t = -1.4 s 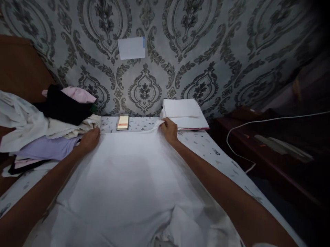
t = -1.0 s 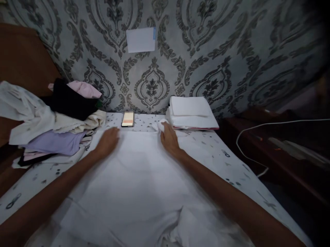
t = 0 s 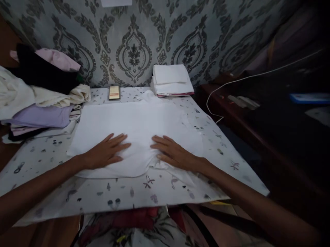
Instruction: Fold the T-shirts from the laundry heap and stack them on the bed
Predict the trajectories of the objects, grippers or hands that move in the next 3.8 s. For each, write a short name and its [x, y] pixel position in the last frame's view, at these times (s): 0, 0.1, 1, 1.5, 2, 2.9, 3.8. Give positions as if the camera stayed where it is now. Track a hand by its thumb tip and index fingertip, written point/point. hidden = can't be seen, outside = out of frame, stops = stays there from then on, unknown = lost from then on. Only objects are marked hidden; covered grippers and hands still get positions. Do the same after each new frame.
white T-shirt: [138, 136] [138, 136] [135, 144] [136, 140] stops
left hand: [121, 158]/[130, 146] [119, 169]/[130, 155] unknown
right hand: [157, 157]/[149, 148] [161, 170]/[153, 158] [203, 197]/[196, 203] [214, 174]/[207, 168] [209, 160]/[209, 156] [142, 167]/[135, 155] [88, 184]/[84, 185]

